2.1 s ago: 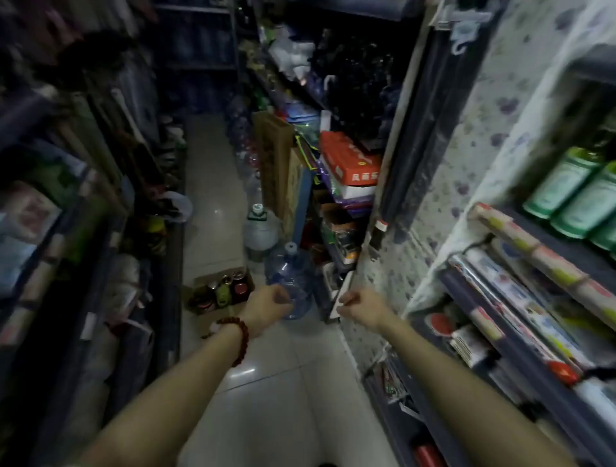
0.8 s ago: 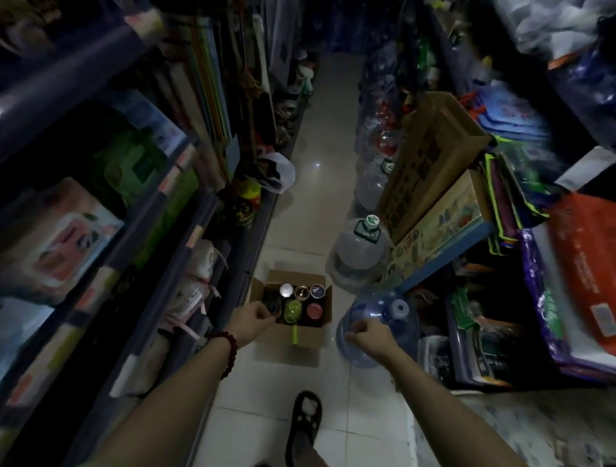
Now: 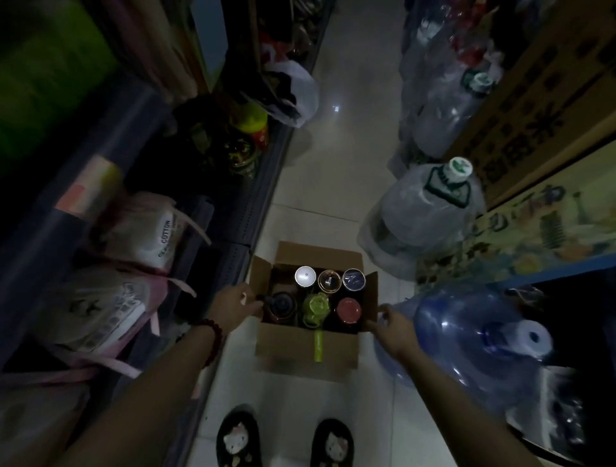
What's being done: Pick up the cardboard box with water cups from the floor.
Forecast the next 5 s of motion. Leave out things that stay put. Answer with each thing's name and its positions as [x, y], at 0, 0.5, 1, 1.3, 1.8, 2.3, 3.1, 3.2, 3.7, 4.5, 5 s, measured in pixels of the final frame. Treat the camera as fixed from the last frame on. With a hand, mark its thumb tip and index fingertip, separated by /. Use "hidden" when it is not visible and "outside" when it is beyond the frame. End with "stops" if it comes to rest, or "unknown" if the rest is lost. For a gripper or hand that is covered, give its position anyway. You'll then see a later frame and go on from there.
open cardboard box: [312, 306] [312, 307] [311, 307] [313, 315] [351, 295] [443, 292] outside outside hidden hidden hidden
clear bottle with black and orange lid: [280, 306] [280, 306] [282, 304] [279, 309] [301, 272] [398, 224] outside hidden hidden hidden hidden
red thermos with black label: [347, 312] [347, 312] [343, 309] [348, 317] [425, 302] [582, 352] hidden hidden hidden hidden hidden
glass bottle with silver lid: [305, 277] [305, 277] [304, 280] [303, 283] [350, 233] [486, 196] hidden hidden hidden hidden hidden
dark navy thermos: [353, 281] [353, 281] [354, 280] [361, 285] [449, 248] outside hidden hidden hidden hidden hidden
left hand: [262, 305]/[252, 305] [270, 286]/[247, 271] [259, 279]/[256, 281] [253, 278]/[249, 281] [256, 215]/[257, 227] [352, 120]/[331, 149] outside outside unknown
right hand: [366, 323]/[375, 316] [362, 299]/[381, 291] [367, 296]/[366, 302] [380, 302]/[379, 315] [485, 267]/[477, 302] outside unknown

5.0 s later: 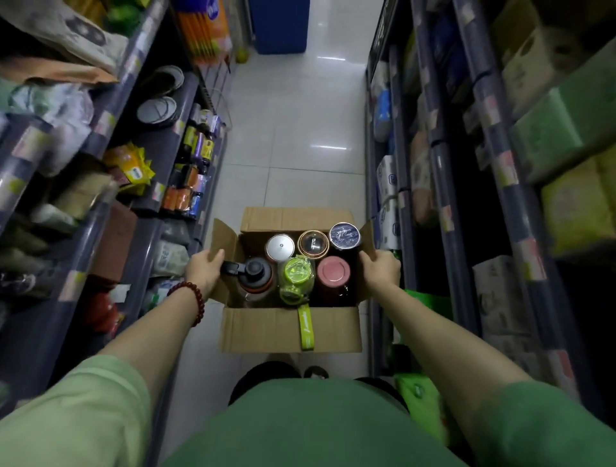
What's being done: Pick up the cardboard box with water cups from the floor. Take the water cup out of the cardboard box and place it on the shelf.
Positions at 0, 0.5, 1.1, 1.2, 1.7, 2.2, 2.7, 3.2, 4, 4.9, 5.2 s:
open cardboard box: [293, 279] [282, 202] [250, 174] [244, 179] [216, 247] [207, 317] [246, 374] [268, 396] [274, 409] stops
clear bottle with black and orange lid: [256, 280] [248, 194] [230, 177] [226, 184] [211, 264] [224, 336] [275, 385] [292, 400] [297, 407] stops
red thermos with black label: [333, 277] [315, 188] [269, 135] [259, 138] [214, 201] [172, 281] [200, 359] [237, 397] [252, 404] stops
glass bottle with silver lid: [280, 249] [265, 162] [218, 144] [209, 152] [173, 246] [177, 351] [242, 418] [273, 428] [280, 440] stops
dark navy thermos: [344, 239] [321, 147] [250, 105] [237, 111] [177, 188] [125, 301] [167, 399] [223, 428] [239, 440] stops
left hand: [222, 248]/[216, 254] [213, 159]/[208, 173] [183, 171]/[184, 189] [178, 186]/[186, 201] [165, 292]/[181, 297] [222, 382]/[235, 372] [296, 429]/[296, 424] [310, 426]/[308, 417] [315, 435]/[313, 431] [292, 428]/[294, 438] [287, 414]/[292, 427]
right hand: [361, 252]/[367, 261] [336, 155]/[340, 166] [267, 94]/[272, 103] [254, 96]/[260, 106] [190, 165]/[199, 169] [120, 265]/[128, 262] [154, 370]/[163, 358] [211, 411]/[216, 401] [231, 421]/[233, 412] [244, 423]/[241, 435] [253, 415]/[245, 425]

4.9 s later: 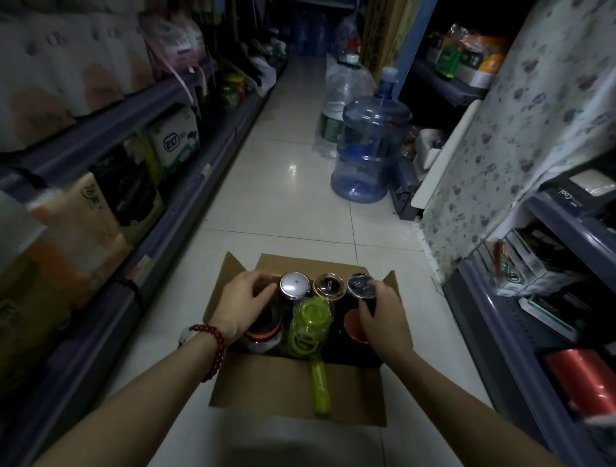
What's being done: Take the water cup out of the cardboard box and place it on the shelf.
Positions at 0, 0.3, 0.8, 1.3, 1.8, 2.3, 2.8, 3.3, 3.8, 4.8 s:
clear bottle with black and orange lid: [263, 333] [263, 333] [265, 328] [263, 323] [286, 230] outside hidden hidden hidden hidden
red thermos with black label: [354, 333] [354, 333] [352, 332] [356, 321] [429, 195] hidden hidden hidden hidden hidden
left hand: [274, 282]/[272, 273] [283, 307]/[274, 289] [280, 316]/[271, 294] [275, 302]/[263, 285] [311, 175]/[289, 157] outside unknown
right hand: [363, 298]/[364, 283] [347, 315]/[357, 302] [333, 332]/[360, 303] [338, 318]/[362, 293] [401, 192]/[434, 167] unknown

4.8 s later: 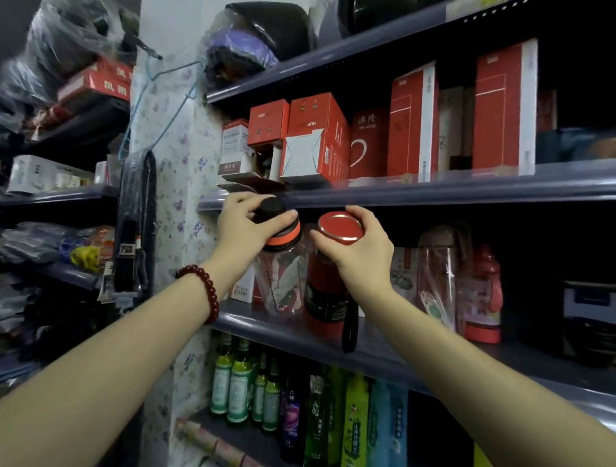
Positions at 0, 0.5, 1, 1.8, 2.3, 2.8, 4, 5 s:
clear bottle with black and orange lid: [281, 262] [309, 272] [315, 272] [314, 272] [314, 274] [305, 273] [292, 275] [285, 290]
red thermos with black label: [331, 279] [354, 280] [358, 284] [358, 283] [358, 284] [353, 284] [337, 277] hidden
left hand: [295, 212]/[281, 205] [324, 225]/[313, 215] [329, 222]/[302, 213] [335, 255]/[296, 204] [330, 245]/[308, 231] [325, 265]/[291, 239] [279, 326]/[276, 302] outside
right hand: [312, 230]/[344, 207] [337, 238]/[366, 216] [344, 231]/[371, 218] [345, 245]/[373, 226] [346, 266]/[372, 243] [339, 277]/[368, 246] [324, 315]/[346, 295] outside

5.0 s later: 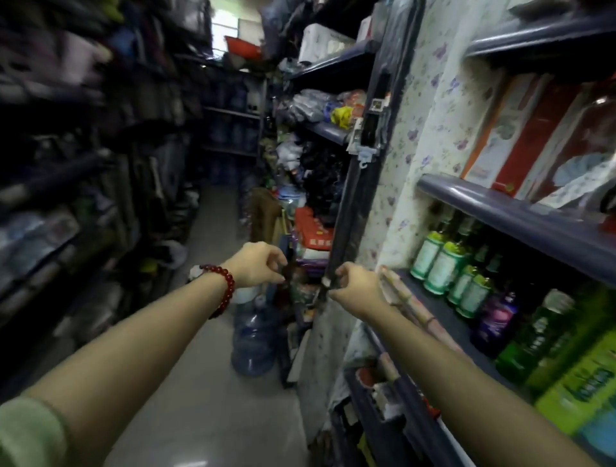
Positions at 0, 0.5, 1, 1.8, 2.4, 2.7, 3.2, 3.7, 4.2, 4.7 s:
glass bottle with silver lid: hidden outside outside outside outside outside outside outside [212, 436] [262, 310]
dark navy thermos: hidden outside outside outside outside outside outside outside [253, 429] [309, 312]
left hand: [285, 280]/[285, 267] [183, 427]/[183, 411] outside outside outside outside outside outside [229, 423]/[215, 387] [297, 293]/[275, 257]
right hand: [327, 289]/[336, 277] [245, 422]/[253, 403] outside outside outside outside outside outside [251, 410]/[265, 391] [308, 280]/[326, 269]

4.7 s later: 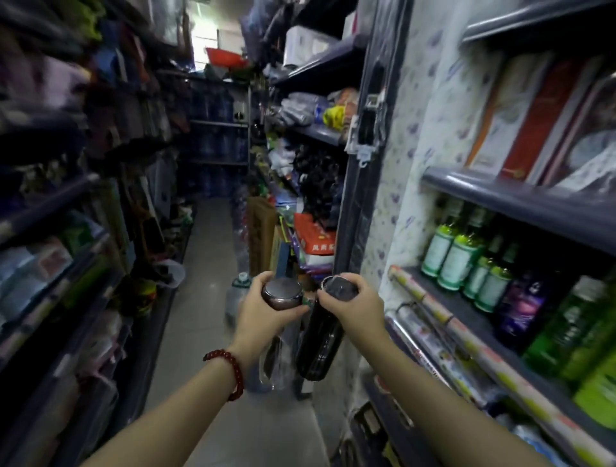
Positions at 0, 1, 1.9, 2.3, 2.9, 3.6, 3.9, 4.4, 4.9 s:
glass bottle with silver lid: [276, 335] [571, 259] outside outside outside outside outside outside outside
dark navy thermos: [324, 329] outside hidden outside outside outside outside outside outside
left hand: [309, 310]/[281, 275] outside unknown
right hand: [318, 295]/[335, 281] outside unknown

